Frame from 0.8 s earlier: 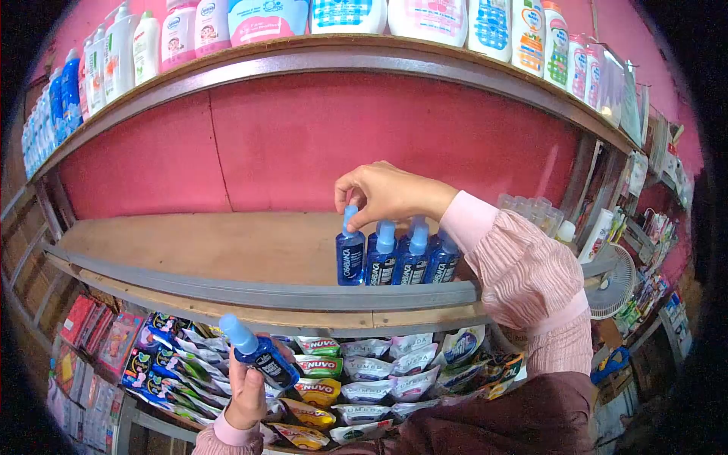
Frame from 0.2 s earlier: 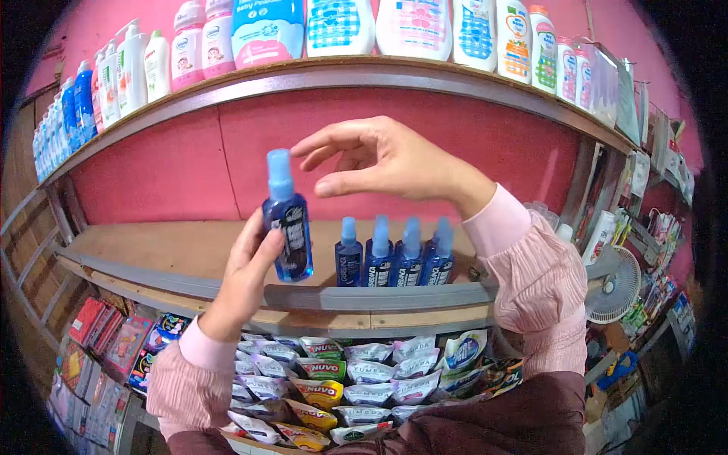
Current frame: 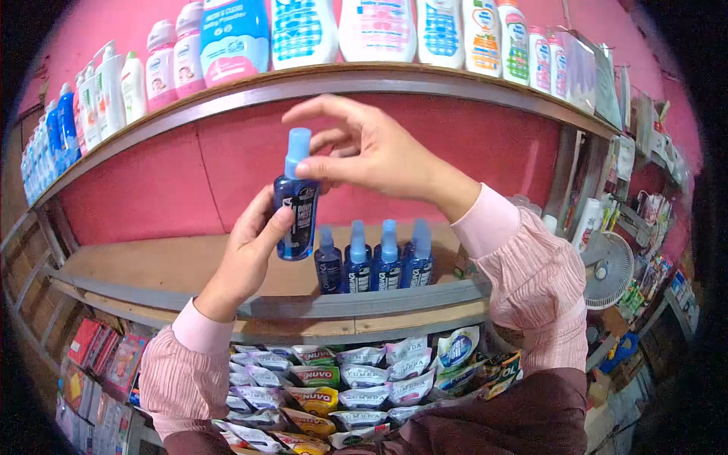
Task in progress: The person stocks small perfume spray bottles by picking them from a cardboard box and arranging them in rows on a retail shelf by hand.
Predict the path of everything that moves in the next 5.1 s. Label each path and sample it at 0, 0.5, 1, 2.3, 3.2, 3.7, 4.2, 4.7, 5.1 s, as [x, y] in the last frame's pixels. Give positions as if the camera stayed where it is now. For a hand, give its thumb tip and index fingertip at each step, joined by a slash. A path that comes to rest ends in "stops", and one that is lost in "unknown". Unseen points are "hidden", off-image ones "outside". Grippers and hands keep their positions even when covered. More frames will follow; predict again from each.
blue perfume spray bottle: [296, 207] [325, 201] [323, 238] [326, 236] hidden hidden hidden hidden hidden
left hand: [287, 208]/[293, 179] [320, 274]/[317, 242] [325, 282]/[313, 275] [306, 270]/[291, 257] outside unknown
right hand: [306, 173]/[289, 133] [331, 175]/[330, 156] [325, 221]/[324, 211] [354, 194]/[342, 175] outside unknown

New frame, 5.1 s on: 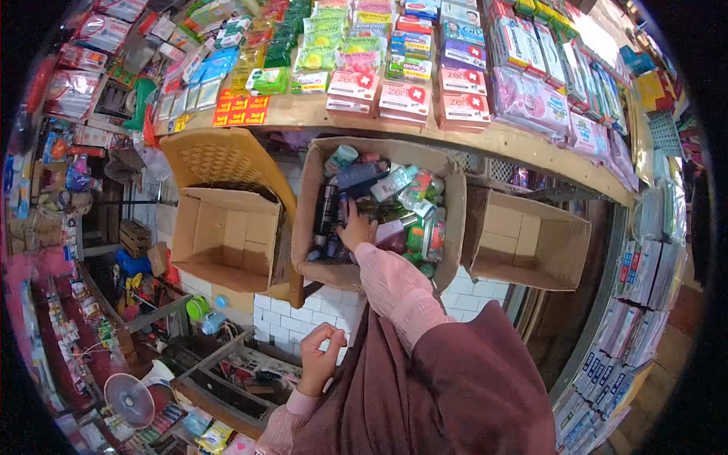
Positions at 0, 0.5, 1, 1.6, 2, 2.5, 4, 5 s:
blue perfume spray bottle: hidden [371, 257] [324, 362] [313, 374] [315, 375] [315, 368] [308, 378] outside
blue perfume spray bottle: hidden hidden hidden hidden hidden hidden [326, 246] outside
left hand: [340, 331]/[339, 342] [339, 310]/[307, 273] [344, 370]/[327, 347] [331, 380]/[319, 366] [332, 379]/[321, 365] [333, 373]/[323, 360] [315, 383]/[315, 365] outside
right hand: [338, 227]/[353, 198] [390, 268]/[365, 249] [344, 299]/[343, 292] [327, 229]/[320, 225] [331, 228]/[318, 223] [372, 241]/[362, 237] [336, 245]/[329, 229] outside

